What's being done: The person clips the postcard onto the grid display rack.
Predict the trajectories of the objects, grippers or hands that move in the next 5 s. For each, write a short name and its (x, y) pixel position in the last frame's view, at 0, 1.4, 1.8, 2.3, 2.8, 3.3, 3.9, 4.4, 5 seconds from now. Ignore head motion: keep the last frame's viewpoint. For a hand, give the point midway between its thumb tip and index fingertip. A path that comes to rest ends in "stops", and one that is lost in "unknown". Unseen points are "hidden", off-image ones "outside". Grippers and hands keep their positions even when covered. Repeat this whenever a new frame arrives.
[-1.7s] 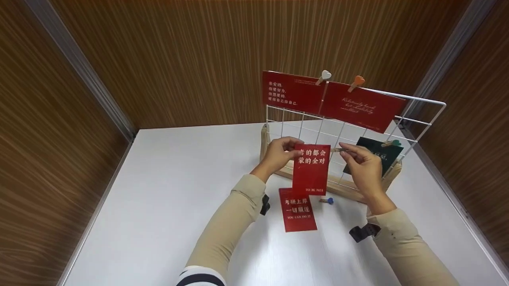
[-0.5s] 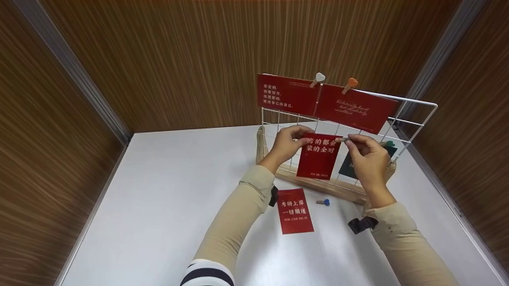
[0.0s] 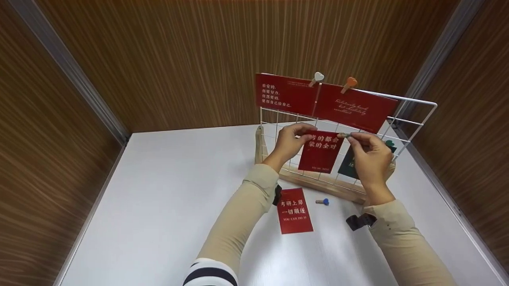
left hand: (319, 131) (323, 129) (324, 129) (320, 130) (316, 133) (306, 141) (300, 159) (295, 171) (292, 182)
right hand: (356, 133) (352, 128) (349, 128) (349, 129) (351, 135) (348, 148) (343, 165) (338, 177) (332, 190)

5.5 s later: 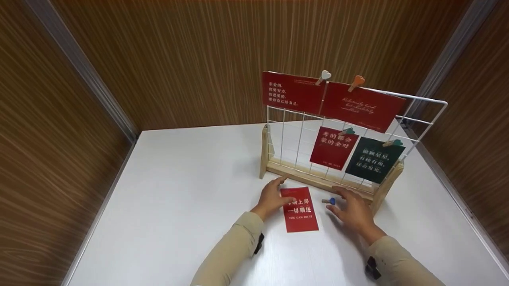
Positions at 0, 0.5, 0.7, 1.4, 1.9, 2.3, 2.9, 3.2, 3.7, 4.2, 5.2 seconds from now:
red postcard reading 考研上岸 一切顺遂: (299, 209) (299, 209) (299, 209) (299, 209) (299, 209) (297, 207) (295, 207) (293, 206) (287, 202) (280, 192) (280, 169)
wooden clip with blue heart: (329, 201) (329, 201) (329, 201) (329, 202) (331, 201) (332, 201) (325, 197) (320, 193) (316, 186) (314, 177) (307, 156)
left hand: (295, 185) (293, 188) (293, 190) (292, 191) (292, 190) (288, 188) (287, 190) (286, 187) (281, 180) (276, 170) (277, 148)
right hand: (334, 195) (333, 195) (333, 196) (333, 202) (335, 201) (335, 200) (328, 195) (324, 190) (320, 182) (317, 173) (311, 152)

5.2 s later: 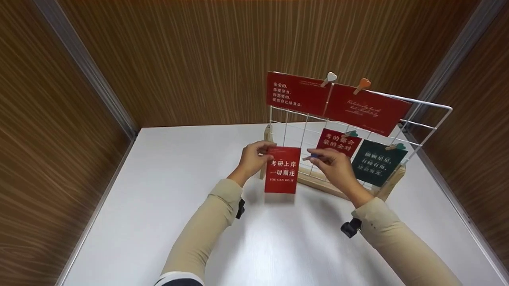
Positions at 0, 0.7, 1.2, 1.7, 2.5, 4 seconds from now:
red postcard reading 考研上岸 一切顺遂: (282, 170) (286, 158) (289, 151) (291, 145) (294, 141) (295, 140)
wooden clip with blue heart: (310, 157) (311, 146) (311, 139) (313, 129) (314, 125) (309, 122)
left hand: (279, 149) (282, 137) (285, 130) (286, 125) (290, 121) (291, 120)
right hand: (313, 153) (316, 141) (316, 135) (320, 126) (323, 122) (317, 119)

